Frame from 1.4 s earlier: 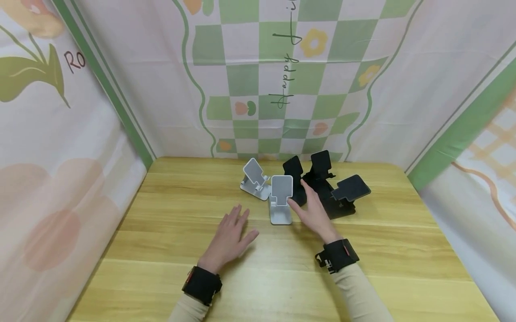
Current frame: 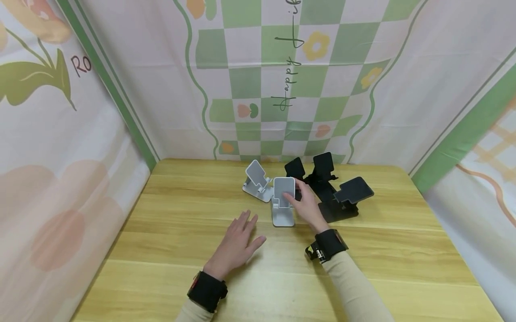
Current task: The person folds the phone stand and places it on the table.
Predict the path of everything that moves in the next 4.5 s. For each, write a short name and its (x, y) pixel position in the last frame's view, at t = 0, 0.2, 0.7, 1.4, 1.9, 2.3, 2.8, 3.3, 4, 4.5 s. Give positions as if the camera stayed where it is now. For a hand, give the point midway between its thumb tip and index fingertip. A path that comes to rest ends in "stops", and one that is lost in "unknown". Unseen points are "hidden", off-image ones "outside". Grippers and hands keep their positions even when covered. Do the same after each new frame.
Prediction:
white folding phone stand: (284, 202) (283, 202) (283, 202) (291, 196) (291, 196) (286, 204) (284, 212) stops
right hand: (297, 186) (295, 186) (294, 187) (305, 179) (306, 178) (301, 188) (298, 195) (298, 197) (297, 196) (291, 204)

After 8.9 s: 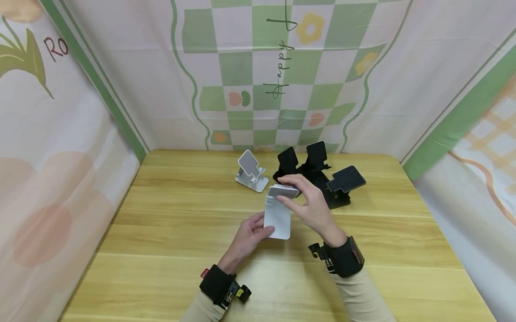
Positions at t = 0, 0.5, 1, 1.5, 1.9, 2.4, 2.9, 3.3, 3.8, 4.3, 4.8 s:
white folding phone stand: (278, 211) (275, 212) (274, 214) (273, 214) (270, 213) (269, 210) stops
left hand: (282, 220) (280, 220) (279, 221) (279, 217) (276, 216) (276, 213) (274, 211) stops
right hand: (287, 190) (284, 192) (284, 196) (282, 203) (280, 208) (279, 210) (278, 213) (275, 213) (272, 215) (276, 206) (297, 188)

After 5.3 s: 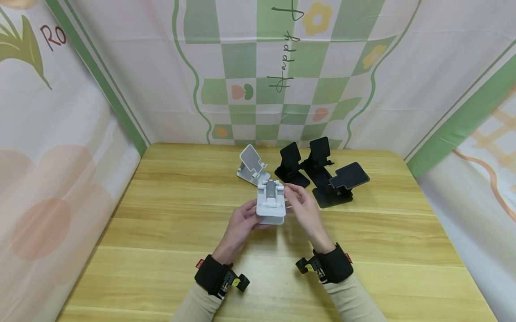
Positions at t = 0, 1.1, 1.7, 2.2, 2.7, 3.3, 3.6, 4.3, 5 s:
white folding phone stand: (271, 203) (271, 204) (272, 205) (272, 205) (271, 206) (271, 207) (271, 207) (255, 203) (241, 208)
left hand: (272, 206) (269, 203) (268, 195) (272, 197) (271, 199) (271, 201) (271, 200) (256, 197) (241, 201)
right hand: (294, 187) (288, 192) (288, 194) (288, 194) (287, 196) (286, 198) (286, 197) (290, 195) (291, 197)

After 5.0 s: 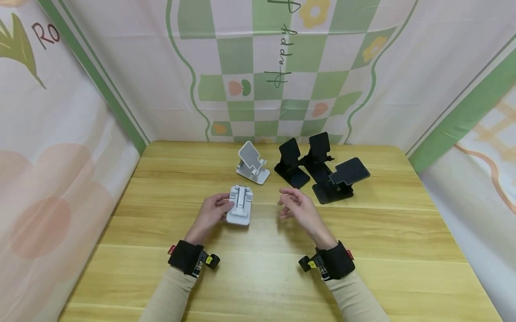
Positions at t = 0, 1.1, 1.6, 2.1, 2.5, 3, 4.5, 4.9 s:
white folding phone stand: (239, 206) (235, 210) (236, 211) (235, 212) stops
left hand: (240, 199) (237, 206) (237, 208) (237, 207) (234, 199) (229, 172) (257, 158) (257, 156)

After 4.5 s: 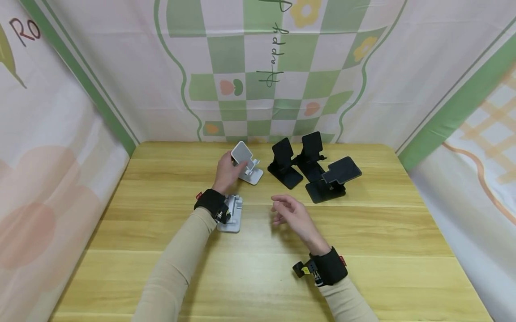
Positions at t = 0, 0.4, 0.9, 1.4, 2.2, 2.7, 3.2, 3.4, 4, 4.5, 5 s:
white folding phone stand: (246, 163) (246, 163) (244, 156) (248, 161) (262, 194) (264, 202) (263, 204) (264, 204) (264, 205) (261, 208) (260, 209)
left hand: (250, 158) (250, 157) (248, 149) (252, 154) (269, 183) (274, 191) (276, 195) (276, 198) (275, 198) (273, 194) (271, 192)
right hand: (282, 201) (283, 201) (281, 201) (282, 201) (283, 194) (277, 203) (275, 203) (275, 204) (275, 205) (272, 206) (271, 207)

